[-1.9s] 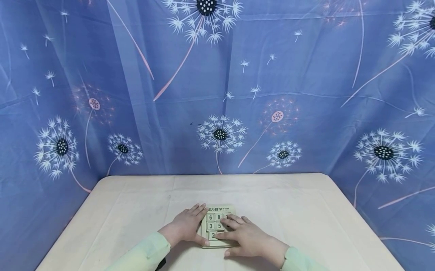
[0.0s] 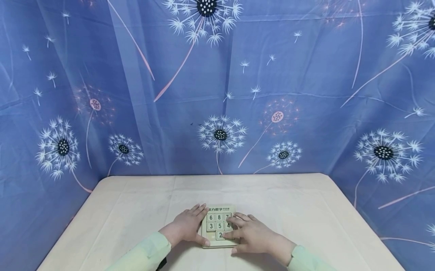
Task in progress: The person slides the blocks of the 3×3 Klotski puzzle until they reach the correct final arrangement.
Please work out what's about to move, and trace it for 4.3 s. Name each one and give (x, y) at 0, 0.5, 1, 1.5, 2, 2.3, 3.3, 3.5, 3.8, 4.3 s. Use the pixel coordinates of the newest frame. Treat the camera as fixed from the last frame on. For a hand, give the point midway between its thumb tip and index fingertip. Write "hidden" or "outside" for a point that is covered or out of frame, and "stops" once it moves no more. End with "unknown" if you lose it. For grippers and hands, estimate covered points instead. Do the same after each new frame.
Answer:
right hand: (228, 244) (228, 244) (224, 237) (220, 236) (218, 237) (217, 237) (218, 240) stops

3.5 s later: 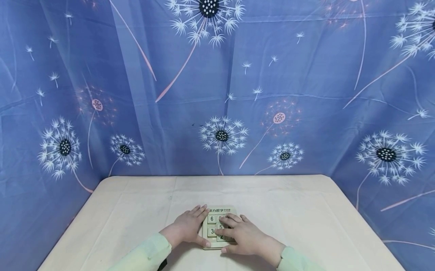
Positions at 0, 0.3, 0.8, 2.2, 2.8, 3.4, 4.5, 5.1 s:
right hand: (219, 242) (219, 242) (220, 244) (221, 247) (221, 247) (219, 232) stops

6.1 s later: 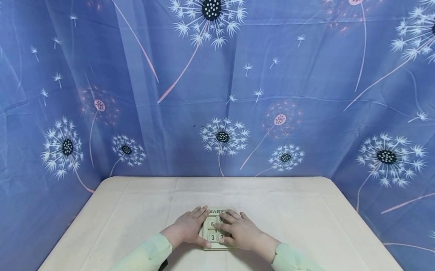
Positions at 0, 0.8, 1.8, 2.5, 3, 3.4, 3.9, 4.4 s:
right hand: (218, 234) (218, 237) (219, 239) (226, 231) stops

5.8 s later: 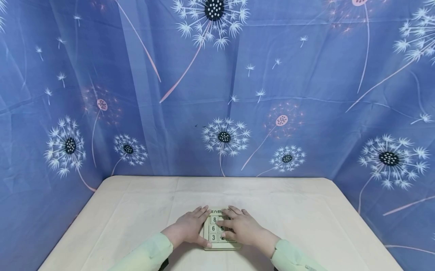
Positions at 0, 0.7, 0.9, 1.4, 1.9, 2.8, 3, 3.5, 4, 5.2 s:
right hand: (220, 230) (219, 230) (219, 230) (220, 229) (228, 227) (236, 228) (237, 229) (235, 228) (233, 228) (229, 229)

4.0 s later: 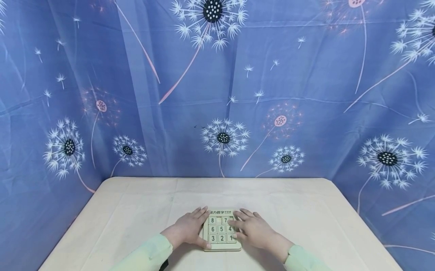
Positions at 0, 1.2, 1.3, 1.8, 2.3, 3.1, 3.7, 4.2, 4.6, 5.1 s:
right hand: (233, 229) (228, 229) (228, 230) (227, 229) (227, 229) (234, 231) (235, 237) (235, 239) (235, 238) (235, 235)

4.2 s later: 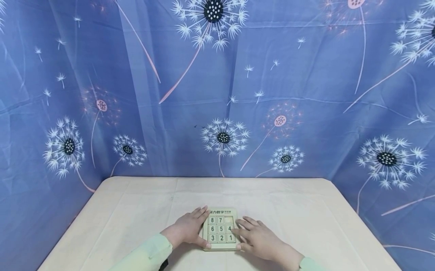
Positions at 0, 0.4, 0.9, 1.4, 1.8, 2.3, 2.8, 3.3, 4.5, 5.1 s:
number 4 puzzle tile: (230, 229) (230, 227) (229, 225) (229, 221) stops
right hand: (235, 239) (235, 238) (234, 235) (235, 231) (234, 230) (235, 230) (238, 240) (238, 249) stops

